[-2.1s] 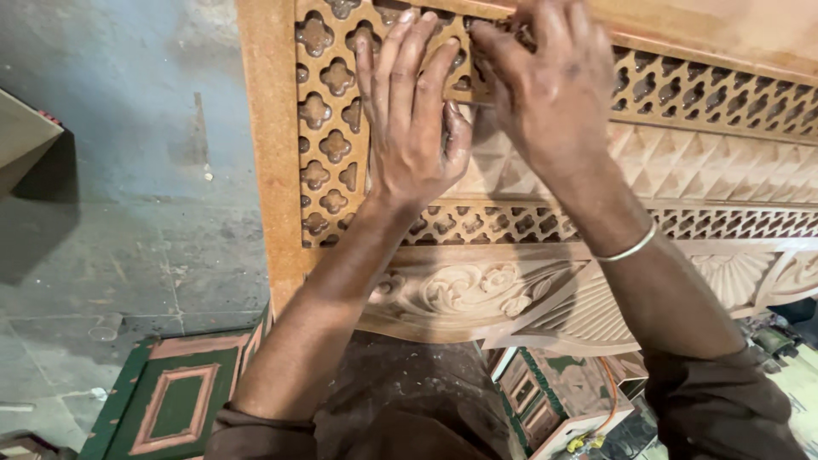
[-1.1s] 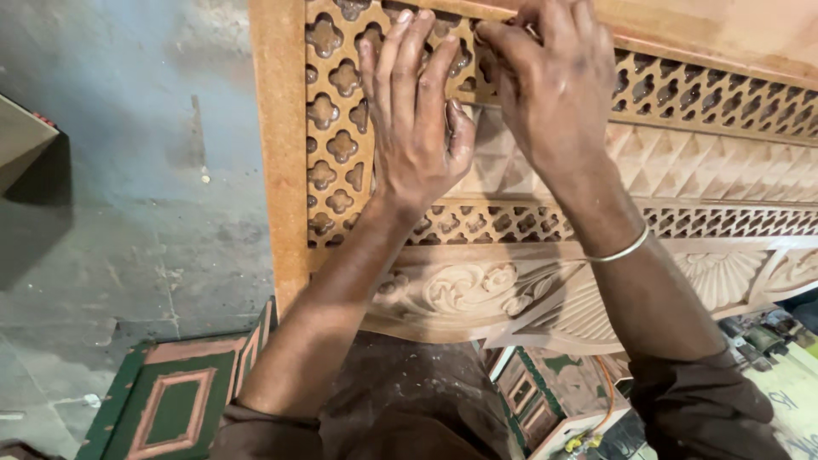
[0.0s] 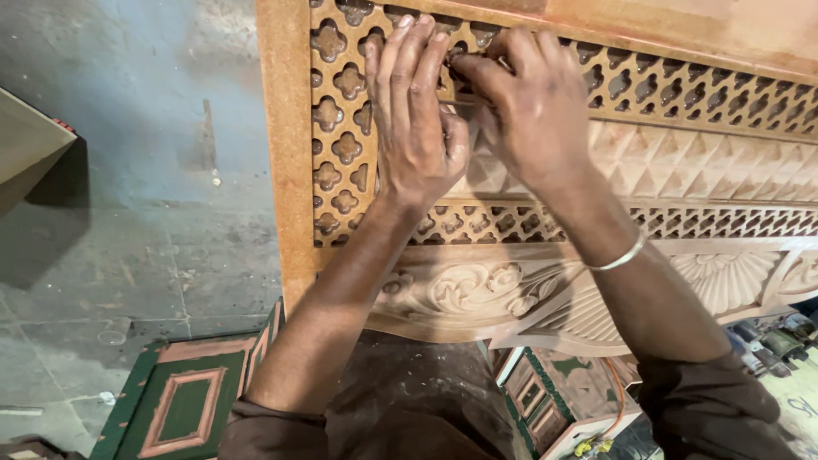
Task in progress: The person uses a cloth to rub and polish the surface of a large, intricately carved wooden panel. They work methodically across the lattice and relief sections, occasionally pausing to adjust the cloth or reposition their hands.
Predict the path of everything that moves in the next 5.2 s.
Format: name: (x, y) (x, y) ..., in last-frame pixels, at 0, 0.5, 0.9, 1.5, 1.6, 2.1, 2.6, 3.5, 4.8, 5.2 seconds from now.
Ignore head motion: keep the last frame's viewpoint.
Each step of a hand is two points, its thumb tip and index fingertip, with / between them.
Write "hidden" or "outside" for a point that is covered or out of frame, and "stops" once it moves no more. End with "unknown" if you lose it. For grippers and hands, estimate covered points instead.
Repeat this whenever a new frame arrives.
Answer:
brown striped polishing cloth: (476, 79) (618, 98) (557, 77) (560, 81) (554, 80) (566, 70) (600, 78) (583, 144) (531, 96) (528, 81)
left hand: (439, 106)/(433, 40) (448, 108)/(450, 54) (457, 111)/(462, 45) (458, 110)/(462, 47) (459, 110)/(463, 46) (456, 108)/(462, 46) (449, 113)/(455, 57) (448, 115)/(452, 65) (457, 116)/(459, 69) (461, 115)/(464, 69)
right hand: (483, 75)/(466, 62) (599, 78)/(601, 70) (543, 77)/(563, 54) (557, 69)/(558, 59) (553, 58)/(558, 56) (557, 49)/(564, 55) (582, 73)/(574, 60) (599, 127)/(582, 66) (525, 85)/(542, 83) (539, 67)/(541, 72)

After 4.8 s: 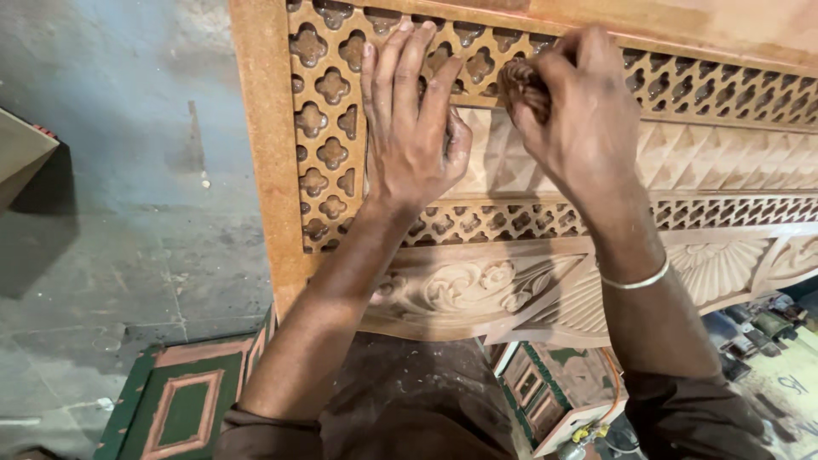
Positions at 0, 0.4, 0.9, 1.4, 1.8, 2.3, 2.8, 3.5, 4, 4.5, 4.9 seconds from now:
brown striped polishing cloth: (525, 87) (522, 70) (522, 78) (558, 87) (551, 94) (558, 79) (616, 73) (585, 83) (592, 79) (542, 90) (569, 81)
left hand: (448, 110)/(448, 61) (452, 109)/(454, 61) (457, 108)/(456, 58) (453, 105)/(453, 50) (449, 107)/(452, 53) (448, 108)/(449, 54) (441, 102)/(443, 49) (442, 103)/(445, 51) (440, 104)/(445, 47) (443, 100)/(445, 47) (444, 100)/(449, 39)
right hand: (520, 75)/(538, 73) (534, 55)/(536, 61) (544, 63)/(529, 61) (557, 84)/(570, 64) (569, 90)/(567, 80) (563, 72)/(559, 71) (599, 70)/(592, 60) (562, 80)/(563, 63) (581, 80)/(573, 60) (545, 82)/(555, 70) (575, 71)/(580, 54)

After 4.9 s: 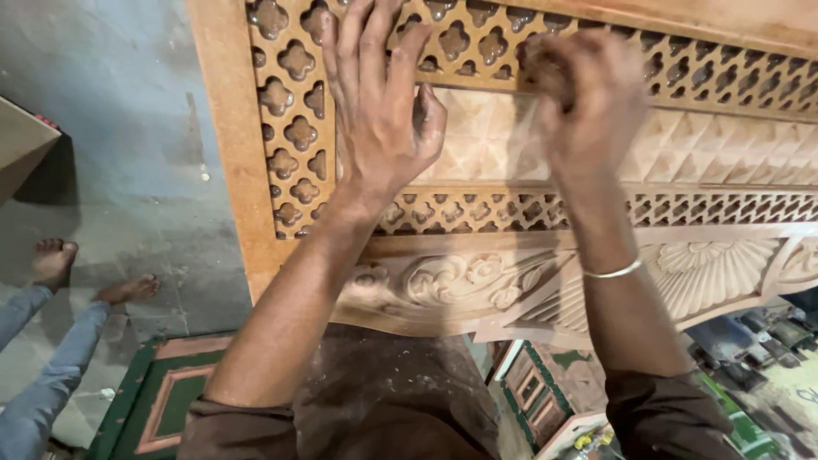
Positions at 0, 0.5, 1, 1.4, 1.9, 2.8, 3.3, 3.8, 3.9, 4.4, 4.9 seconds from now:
brown striped polishing cloth: (550, 70) (520, 54) (535, 48) (516, 44) (594, 32) (540, 37) (535, 48) (553, 58) (618, 54) outside (564, 83)
left hand: (418, 92)/(419, 29) (417, 90)/(414, 32) (421, 89)/(421, 27) (419, 92)/(416, 33) (417, 89)/(418, 37) (424, 93)/(431, 41) (425, 91)/(435, 39) (419, 85)/(425, 42) (418, 87)/(426, 43) (420, 69)/outside (456, 96)/(443, 56)
right hand: (556, 59)/(560, 42) (532, 52)/(530, 28) (515, 23)/(518, 26) (532, 16)/(525, 21) (561, 22)/(576, 4) (533, 5)/(531, 27) (530, 24)/(529, 14) (555, 37)/(551, 22) (597, 38)/(608, 10) (474, 39)/outside (561, 93)/(571, 64)

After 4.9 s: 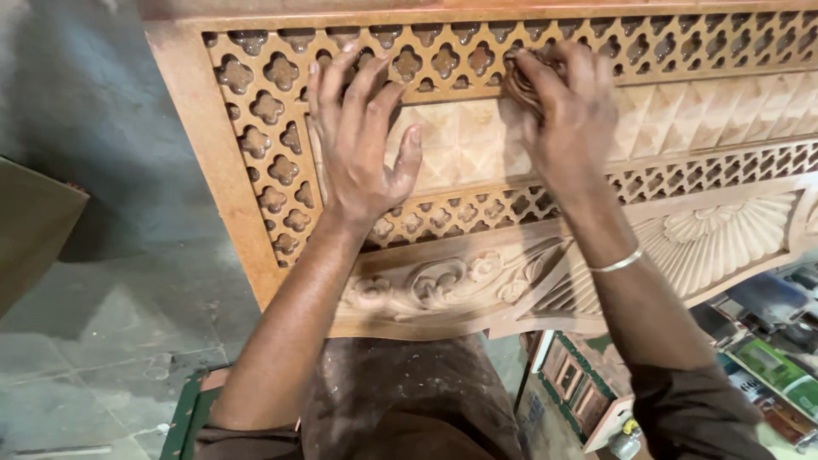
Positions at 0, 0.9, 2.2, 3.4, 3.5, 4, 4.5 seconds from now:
brown striped polishing cloth: (527, 79) (531, 65) (527, 81) (582, 86) (559, 99) (533, 73) (540, 75)
left hand: (414, 122)/(396, 87) (394, 127)/(405, 95) (409, 100)/(405, 38) (410, 102)/(411, 47) stops
right hand: (527, 88)/(528, 61) (513, 92)/(512, 55) (525, 91)/(516, 66) (589, 71)/(564, 35) (573, 78)/(548, 47) (535, 48)/(540, 58) (545, 48)/(543, 60)

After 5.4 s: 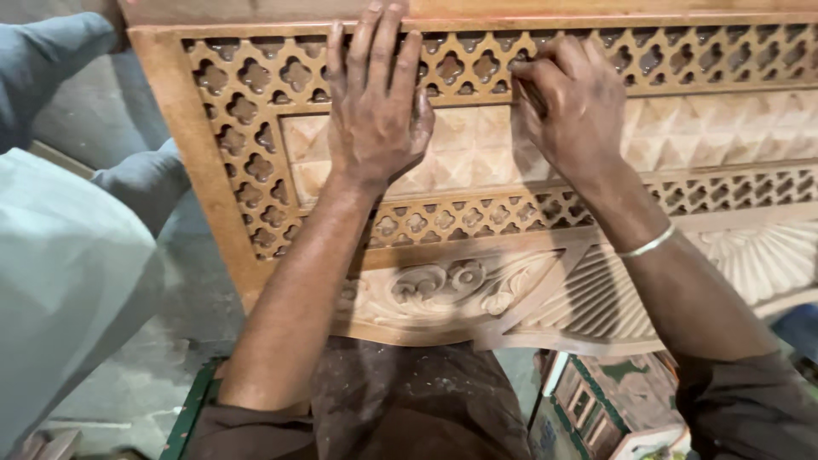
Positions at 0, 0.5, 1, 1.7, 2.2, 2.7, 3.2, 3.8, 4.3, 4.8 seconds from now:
brown striped polishing cloth: (533, 89) (545, 68) (538, 68) (523, 36) (477, 70) (509, 86) (529, 96) (489, 56) (513, 51) (549, 74)
left hand: (412, 91)/(412, 28) (413, 86)/(404, 21) (415, 87)/(408, 19) (417, 69)/(397, 4) (396, 61)/outside unknown
right hand: (528, 74)/(533, 69) (533, 69)/(538, 59) (556, 64)/(552, 49) (518, 52)/(533, 29) (231, 61)/(245, 12) outside (544, 73)/(541, 55) (475, 74)/(488, 38) (483, 64)/(514, 44) (564, 60)/(570, 30)

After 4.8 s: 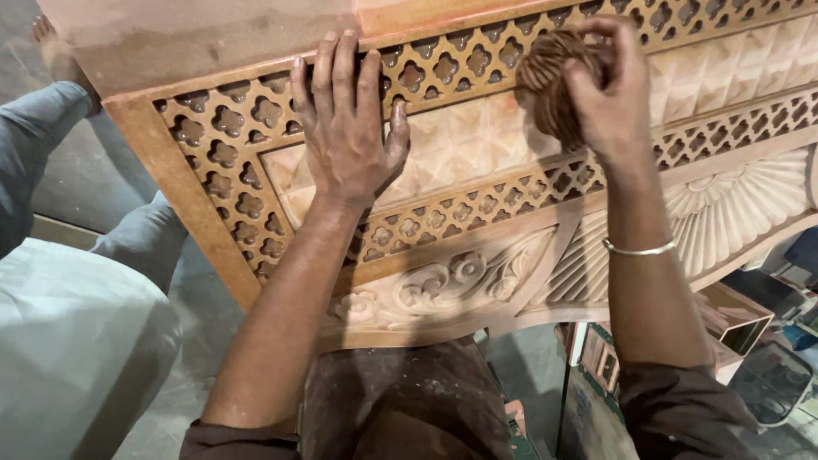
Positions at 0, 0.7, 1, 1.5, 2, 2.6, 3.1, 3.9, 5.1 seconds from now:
brown striped polishing cloth: (557, 82) (535, 63) (526, 37) (522, 68) (507, 74) (477, 67) (494, 82) (529, 112) (459, 47)
left hand: (396, 106)/(370, 50) (395, 106)/(368, 54) (396, 103)/(369, 52) (394, 105)/(365, 53) (381, 105)/(349, 48) (331, 203)/(273, 185) (258, 229)/(212, 187) (335, 144)/(342, 112) (296, 58)/(260, 2)
right hand: (571, 66)/(572, 36) (533, 62)/(531, 47) (526, 74)/(523, 62) (502, 49)/(520, 43) (495, 46)/(500, 52) (459, 58)/(463, 51) outside (503, 71)/(506, 58) (447, 63)/(447, 43)

